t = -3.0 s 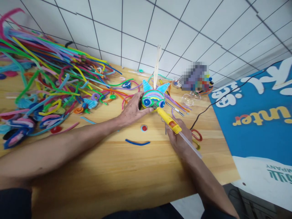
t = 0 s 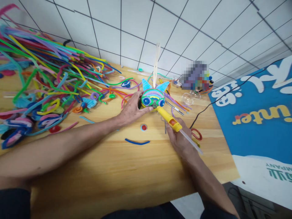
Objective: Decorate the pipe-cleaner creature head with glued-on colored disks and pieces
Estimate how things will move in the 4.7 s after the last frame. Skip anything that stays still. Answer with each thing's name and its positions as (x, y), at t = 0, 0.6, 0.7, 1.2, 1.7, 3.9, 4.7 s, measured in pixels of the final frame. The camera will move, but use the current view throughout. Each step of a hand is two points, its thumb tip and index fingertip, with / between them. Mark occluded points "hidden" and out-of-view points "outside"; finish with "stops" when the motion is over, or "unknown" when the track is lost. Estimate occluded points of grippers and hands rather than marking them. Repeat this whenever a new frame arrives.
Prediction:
yellow hot glue gun: (170, 119) (171, 120) (170, 120) (172, 120) (171, 119) (211, 126) (211, 126)
red disk with light blue rim: (144, 127) (144, 127) (144, 127) (144, 127) (144, 127) (144, 129) (157, 108)
right hand: (169, 125)/(168, 120) (168, 125)/(167, 119) (168, 125)/(168, 118) (169, 125)/(167, 120) (168, 125)/(168, 119) (145, 132)/(144, 125) (156, 110)/(156, 105)

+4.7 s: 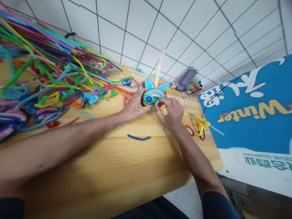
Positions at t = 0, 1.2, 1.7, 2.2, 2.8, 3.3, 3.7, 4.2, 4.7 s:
left hand: (152, 106)/(149, 90) (153, 106)/(149, 91) (156, 106)/(151, 89) (155, 101)/(155, 91) (156, 105)/(152, 89) stops
right hand: (158, 107)/(157, 102) (159, 103)/(158, 101) (168, 102)/(171, 95) (164, 102)/(164, 94) (156, 102)/(163, 94) (159, 104)/(163, 94) (156, 104)/(163, 95) stops

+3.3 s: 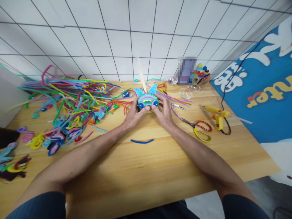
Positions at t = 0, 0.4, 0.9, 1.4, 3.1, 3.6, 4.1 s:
right hand: (152, 106)/(155, 96) (151, 106)/(155, 96) (151, 107)/(156, 97) (152, 107)/(156, 97) (152, 103)/(157, 97) (151, 115)/(155, 113) unknown

